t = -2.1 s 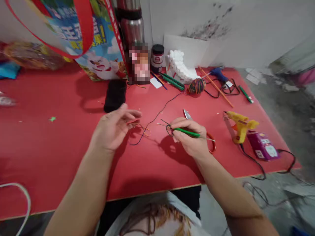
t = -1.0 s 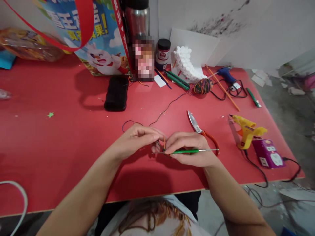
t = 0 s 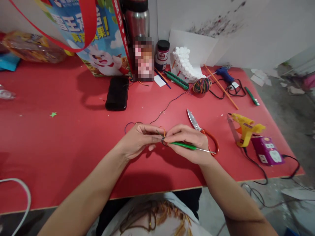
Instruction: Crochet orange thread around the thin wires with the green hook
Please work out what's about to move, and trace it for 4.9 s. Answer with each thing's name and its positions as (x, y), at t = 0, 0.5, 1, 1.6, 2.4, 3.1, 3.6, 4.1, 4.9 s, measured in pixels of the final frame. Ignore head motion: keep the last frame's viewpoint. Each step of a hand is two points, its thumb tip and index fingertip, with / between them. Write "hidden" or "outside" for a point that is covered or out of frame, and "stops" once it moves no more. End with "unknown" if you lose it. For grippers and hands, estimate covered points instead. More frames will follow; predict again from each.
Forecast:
green-handled crochet hook: (186, 146) (184, 143) (182, 148) (184, 148) (185, 146) (176, 145) (181, 143) (181, 141) (177, 143)
thin wires with orange thread: (163, 139) (163, 139) (164, 150) (165, 148) (163, 142) (163, 131) (160, 131) (161, 130) (163, 132)
left hand: (166, 140)/(165, 134) (157, 128)/(163, 133) (164, 149)/(163, 147) (165, 154)/(165, 146) (164, 144)/(167, 137) (165, 132)/(159, 111) (162, 131)/(160, 114) (163, 131)/(160, 112) (165, 133)/(156, 111)
right hand: (170, 146)/(164, 143) (169, 147)/(166, 141) (168, 156)/(163, 152) (169, 156)/(166, 150) (169, 146)/(166, 142) (167, 137)/(164, 130) (170, 140)/(168, 132) (172, 139)/(169, 132) (168, 137)/(167, 129)

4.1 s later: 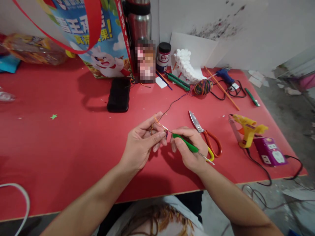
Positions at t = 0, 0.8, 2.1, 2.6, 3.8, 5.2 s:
green-handled crochet hook: (186, 143) (181, 145) (183, 148) (186, 151) (209, 166) (207, 168)
thin wires with orange thread: (165, 132) (167, 133) (161, 134) (160, 134) (171, 146) (173, 146)
left hand: (168, 133)/(164, 114) (169, 134)/(160, 112) (164, 132)/(161, 114) (162, 132)/(159, 113) (174, 147)/(174, 127) (175, 147)/(173, 123)
right hand: (176, 141)/(174, 133) (172, 138)/(171, 131) (172, 145)/(170, 137) (173, 146)/(171, 139) (190, 160)/(185, 156) (189, 160)/(184, 156)

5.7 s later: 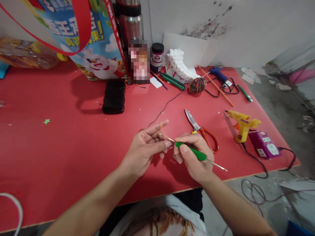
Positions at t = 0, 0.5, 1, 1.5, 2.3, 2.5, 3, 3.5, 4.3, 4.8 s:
green-handled crochet hook: (193, 151) (193, 152) (194, 152) (184, 156) (195, 156) (196, 157) (199, 158) (209, 159) (202, 146) (184, 136)
thin wires with orange thread: (170, 142) (167, 138) (168, 140) (169, 143) (166, 141) (166, 142) (165, 142) (167, 149) (171, 165) (164, 136)
left hand: (174, 144)/(169, 122) (169, 138)/(158, 112) (169, 138)/(157, 112) (174, 145)/(167, 119) (168, 145)/(162, 115) (168, 145)/(163, 116) (168, 144)/(162, 116) (170, 150)/(167, 120) (173, 167)/(180, 137) (166, 138)/(161, 112)
right hand: (181, 147)/(179, 142) (182, 146)/(178, 142) (179, 143)/(176, 142) (175, 151)/(173, 144) (181, 154)/(177, 148) (181, 155)/(178, 149) (183, 154)/(179, 149) (190, 157)/(184, 155) (191, 155)/(186, 157) (178, 134)/(170, 128)

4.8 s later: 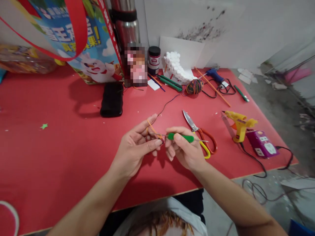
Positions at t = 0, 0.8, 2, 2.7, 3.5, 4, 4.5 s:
green-handled crochet hook: (182, 138) (179, 135) (181, 142) (180, 138) (181, 138) (183, 142) (180, 148)
left hand: (164, 141)/(158, 114) (164, 138)/(155, 115) (166, 139)/(159, 117) (166, 138)/(161, 119) (165, 141)/(161, 120) (166, 140)/(162, 119) (163, 140)/(158, 117)
right hand: (176, 136)/(168, 130) (173, 130)/(166, 130) (165, 141)/(166, 137) (167, 138)/(170, 135) (166, 140)/(170, 138) (169, 138)/(169, 136) (166, 144)/(163, 140)

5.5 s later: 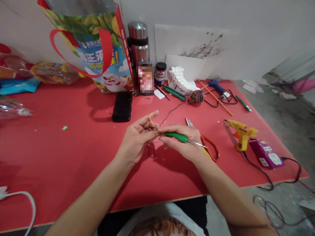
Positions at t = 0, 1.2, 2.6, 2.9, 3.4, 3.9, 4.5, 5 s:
green-handled crochet hook: (177, 137) (175, 135) (188, 136) (191, 141) (181, 153) (173, 154) (171, 149) (175, 146)
thin wires with orange thread: (157, 132) (161, 139) (165, 145) (163, 143) (161, 138) (157, 134) stops
left hand: (163, 132)/(159, 112) (164, 141)/(158, 117) (166, 145)/(158, 118) (165, 143)/(155, 118) (163, 139)/(160, 125) (162, 134)/(146, 114) (161, 131)/(143, 113) (162, 135)/(161, 124)
right hand: (162, 139)/(159, 131) (172, 133)/(165, 133) (179, 136)/(174, 138) (178, 139)/(172, 143) (169, 146)/(161, 140) (164, 145)/(157, 138) (163, 143)/(155, 134) (167, 139)/(159, 133)

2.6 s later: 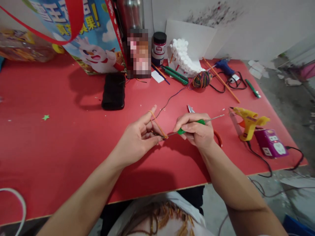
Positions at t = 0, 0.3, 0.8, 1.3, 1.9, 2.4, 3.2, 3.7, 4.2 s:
green-handled crochet hook: (193, 127) (196, 133) (184, 147) (174, 148) (171, 143) (177, 139) (181, 142) (190, 133) (180, 140)
thin wires with orange thread: (165, 137) (162, 135) (160, 130) (155, 124) (155, 123) (158, 123) (158, 129) (168, 125) (160, 127)
left hand: (165, 137)/(155, 105) (165, 135)/(152, 105) (162, 131)/(159, 114) (160, 124)/(142, 100) (159, 121)/(137, 99) (161, 126)/(159, 113) (163, 129)/(165, 124) (151, 120)/(151, 133) (151, 114)/(162, 109)
right hand: (181, 127)/(175, 129) (181, 130)/(173, 135) (169, 139)/(159, 132) (164, 137)/(155, 129) (162, 134)/(152, 125) (167, 130)/(158, 123) (169, 134)/(160, 131) (178, 125)/(172, 120) (170, 133)/(161, 127)

